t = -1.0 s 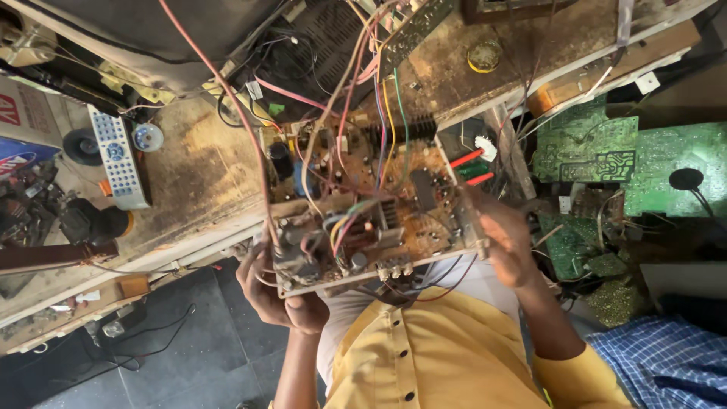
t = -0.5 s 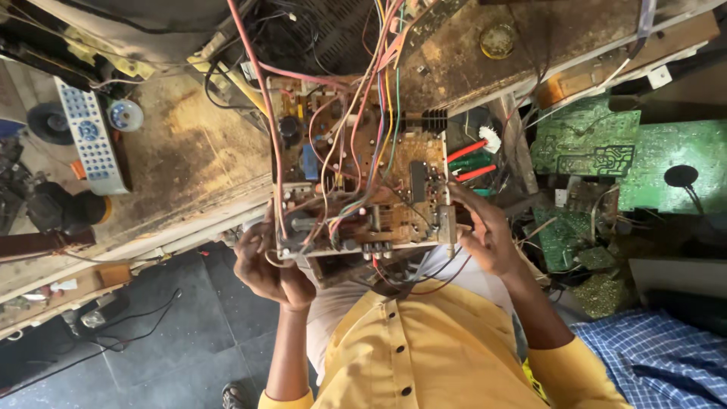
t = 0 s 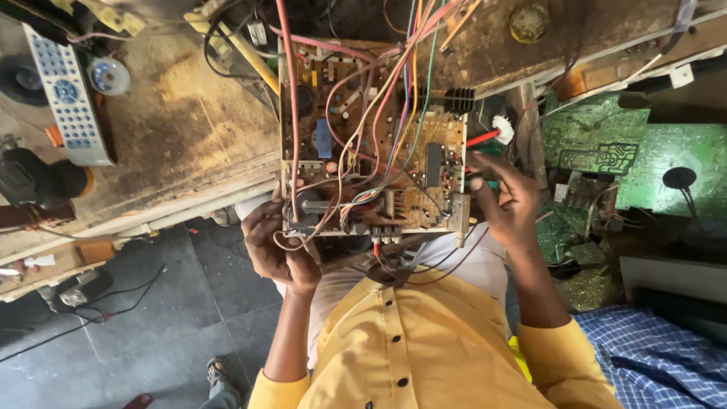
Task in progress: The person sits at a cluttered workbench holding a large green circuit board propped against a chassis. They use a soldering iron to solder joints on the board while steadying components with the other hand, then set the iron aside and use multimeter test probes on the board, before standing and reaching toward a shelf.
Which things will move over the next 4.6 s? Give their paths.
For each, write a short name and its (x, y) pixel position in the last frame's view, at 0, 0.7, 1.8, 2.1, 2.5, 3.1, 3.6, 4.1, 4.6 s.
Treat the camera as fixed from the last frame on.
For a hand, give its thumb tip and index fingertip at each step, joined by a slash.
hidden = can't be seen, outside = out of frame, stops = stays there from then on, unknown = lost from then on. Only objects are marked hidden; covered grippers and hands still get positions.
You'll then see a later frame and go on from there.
brown TV circuit board with wires: (375, 150) (386, 147) (407, 134) stops
wooden drawer of tools and parts: (491, 142) (491, 142) (491, 142) (329, 200) (325, 199) (313, 171) (316, 179) (327, 210) (337, 215)
left hand: (289, 234)/(278, 221) (365, 234)/(347, 225) (389, 253)/(381, 237) (404, 276)/(404, 241) (384, 257)/(397, 238) (375, 208)/(372, 192) (363, 225)/(371, 201) (379, 265)/(376, 225) (385, 249)/(385, 213)
right hand: (474, 181)/(479, 153) (545, 130)/(557, 109) (533, 134)/(544, 116) (538, 155)/(542, 141) (543, 193)/(548, 182) (478, 199)/(484, 183) (449, 194)/(451, 175) (448, 219)/(450, 211) (428, 244)/(439, 243)

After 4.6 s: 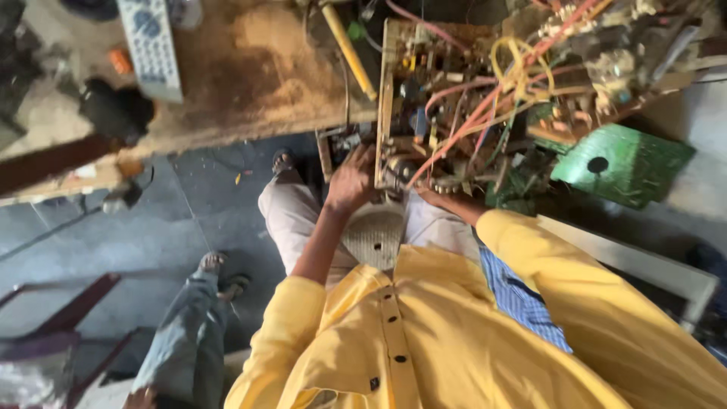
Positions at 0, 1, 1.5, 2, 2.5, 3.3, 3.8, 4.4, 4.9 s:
left hand: (378, 183)/(385, 152) (182, 310)/(167, 301) (128, 347)/(119, 340) outside/(3, 369) outside outside outside unknown
right hand: (409, 181)/(417, 181) (207, 259)/(204, 245) (57, 364)/(52, 358) outside outside outside outside outside outside

